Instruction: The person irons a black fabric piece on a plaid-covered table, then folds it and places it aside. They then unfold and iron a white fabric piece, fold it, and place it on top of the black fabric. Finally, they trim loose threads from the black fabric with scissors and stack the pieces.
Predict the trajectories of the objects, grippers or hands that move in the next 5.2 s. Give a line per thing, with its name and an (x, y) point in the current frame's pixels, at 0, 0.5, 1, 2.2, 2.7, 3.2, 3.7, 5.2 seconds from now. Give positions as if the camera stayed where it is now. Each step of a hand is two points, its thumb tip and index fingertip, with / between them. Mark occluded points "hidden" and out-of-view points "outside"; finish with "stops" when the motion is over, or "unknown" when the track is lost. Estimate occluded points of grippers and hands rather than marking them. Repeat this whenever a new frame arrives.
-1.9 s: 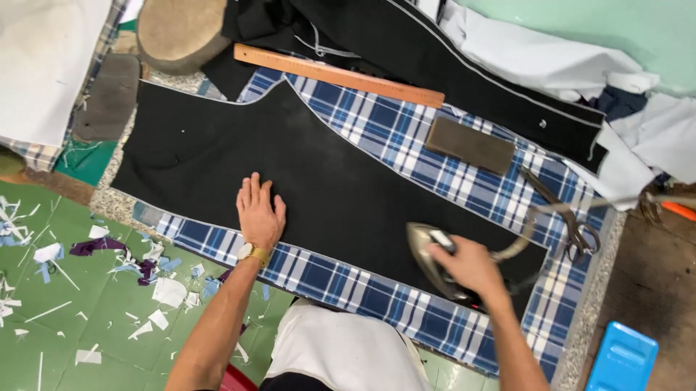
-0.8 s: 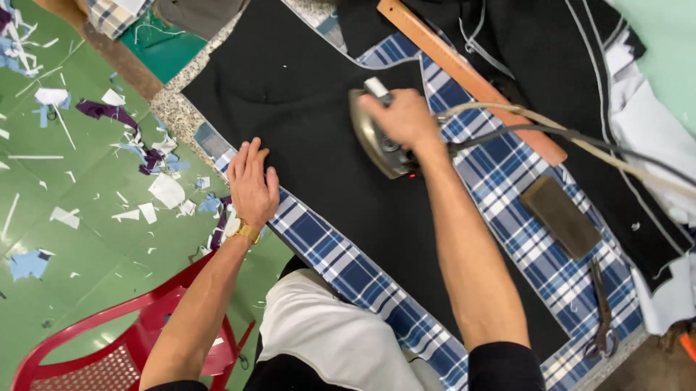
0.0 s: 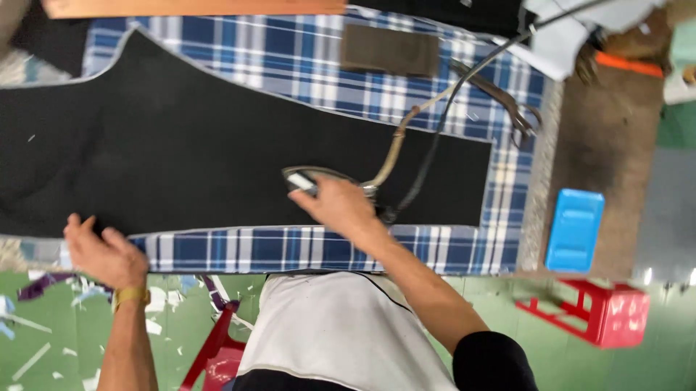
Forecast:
steam iron: (328, 191) (505, 208) (384, 198) (371, 148) (517, 184) (389, 183) (161, 161) (507, 217)
right hand: (293, 194)/(313, 189) (514, 178)/(515, 199) (364, 190)/(373, 183) (342, 121)/(367, 138) (511, 143)/(523, 181) (366, 160)/(389, 177) (149, 150)/(199, 151) (493, 188)/(503, 213)

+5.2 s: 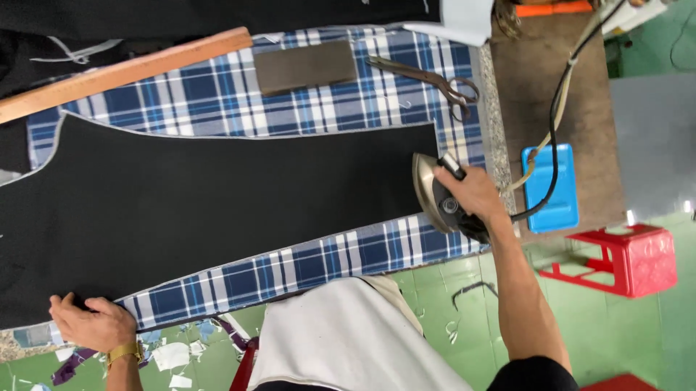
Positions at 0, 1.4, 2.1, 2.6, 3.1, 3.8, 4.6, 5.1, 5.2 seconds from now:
steam iron: (444, 198) (40, 154) (383, 156) (505, 195) (567, 183) (552, 184) stops
black trouser panel: (196, 206) (196, 206) (196, 206) (196, 206) (196, 206) (196, 206) (208, 208) (190, 124) (191, 145)
right hand: (435, 171)/(454, 191) (19, 127)/(78, 136) (361, 128)/(384, 152) (489, 163)/(513, 189) (575, 147)/(567, 175) (446, 139)/(442, 133) (416, 146)/(417, 138) (484, 117)/(475, 104) (471, 146)/(462, 134)

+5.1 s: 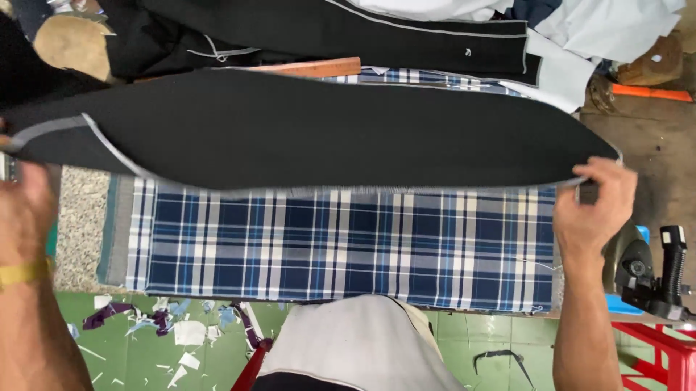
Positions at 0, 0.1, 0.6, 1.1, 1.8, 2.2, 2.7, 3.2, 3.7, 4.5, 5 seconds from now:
black trouser panel: (304, 130) (300, 148) (309, 236) (315, 197) (299, 197) (301, 195) (301, 195) (315, 215) (333, 185) (312, 22) (317, 12)
left hand: (41, 167)/(29, 144) (64, 200)/(59, 182) (175, 285)/(177, 275) (169, 179)/(163, 175) (172, 194)/(166, 205) (178, 207)/(187, 229) (172, 199)/(176, 221) (168, 201)/(169, 199) (141, 150)/(134, 134) (176, 31)/(184, 38) (208, 72)/(209, 70)
right hand: (581, 185)/(576, 171) (556, 208)/(551, 195) (513, 281)/(512, 271) (528, 204)/(534, 197) (536, 218)/(533, 227) (484, 226)/(475, 244) (477, 219)/(474, 229) (505, 225)/(511, 232) (543, 202)/(549, 209) (501, 69)/(495, 79) (481, 63)/(471, 80)

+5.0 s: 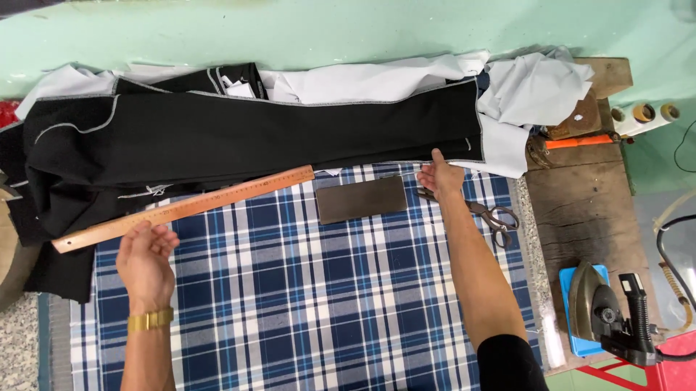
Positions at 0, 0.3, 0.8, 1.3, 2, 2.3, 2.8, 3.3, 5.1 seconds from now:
black trouser panel: (261, 133) (261, 133) (267, 134) (226, 152) (270, 161) (270, 140) (272, 150) (264, 151) (300, 325)
black trouser panel: (266, 166) (269, 163) (266, 167) (205, 214) (273, 208) (274, 180) (277, 182) (265, 188) outside
left hand: (149, 226)/(150, 224) (166, 261)/(170, 256) (165, 305)/(171, 298) (232, 251)/(267, 229) (167, 175)/(184, 170) (156, 157)/(154, 158) (188, 175)/(179, 178) (190, 194)/(191, 204) (164, 384)/(157, 382)
right hand: (434, 149)/(427, 165) (429, 142)/(427, 155) (425, 128)/(431, 138) (430, 75)/(423, 82) (482, 120)/(476, 114) (504, 77)/(506, 72) (451, 137)/(458, 150) (456, 127)/(468, 142) (497, 298)/(499, 279)

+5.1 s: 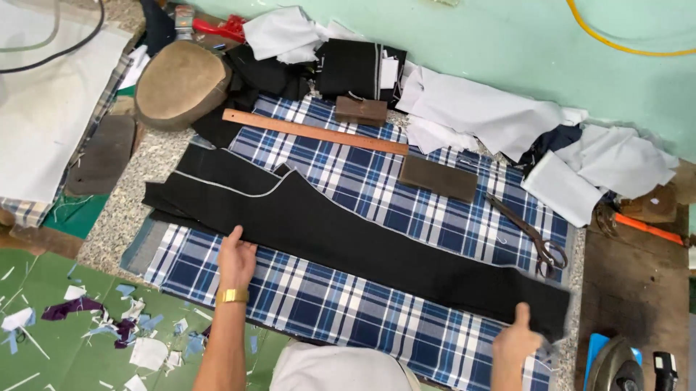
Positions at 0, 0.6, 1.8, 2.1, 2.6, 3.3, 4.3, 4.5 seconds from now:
black trouser panel: (348, 244) (341, 239) hidden hidden hidden (332, 261) (374, 279) (385, 278)
folded white fabric bundle: (562, 189) (562, 189) (562, 189) (569, 189) (610, 181) (439, 241) (346, 259) (346, 259)
left hand: (240, 227)/(236, 224) (232, 215)/(228, 210) unknown
right hand: (517, 326)/(527, 310) (535, 312)/(542, 333) (542, 221)/(556, 204) (541, 208)/(556, 184) (613, 201)/(613, 183) (454, 238)/(439, 223) (527, 336)/(537, 327) (530, 352)/(539, 348)

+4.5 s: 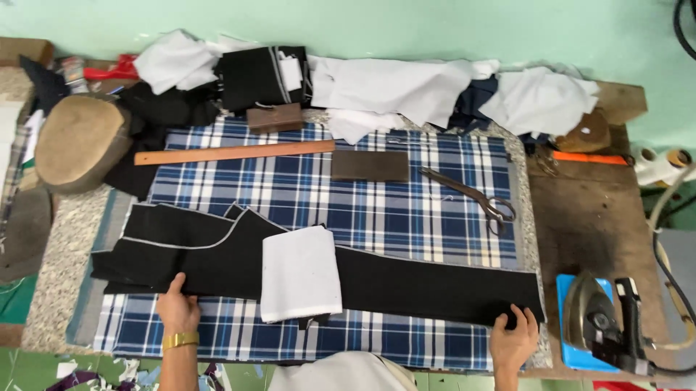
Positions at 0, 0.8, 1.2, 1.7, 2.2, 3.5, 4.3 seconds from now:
black trouser panel: (350, 280) (251, 266) stops
small white fabric piece: (176, 61) (176, 61) (176, 61) (176, 61) (173, 64) (392, 236) (390, 230)
left hand: (182, 275)/(177, 283) (179, 283)/(184, 304) (264, 197)/(266, 199) (190, 106)/(190, 100) (201, 92)/(195, 81) (350, 229)/(344, 218) (398, 256)/(396, 244)
right hand: (505, 312)/(513, 305) (412, 215)/(416, 206) (410, 215)/(414, 208) (410, 216)/(416, 212) (409, 218)/(416, 212) (436, 254)/(431, 247) (412, 245)/(417, 248)

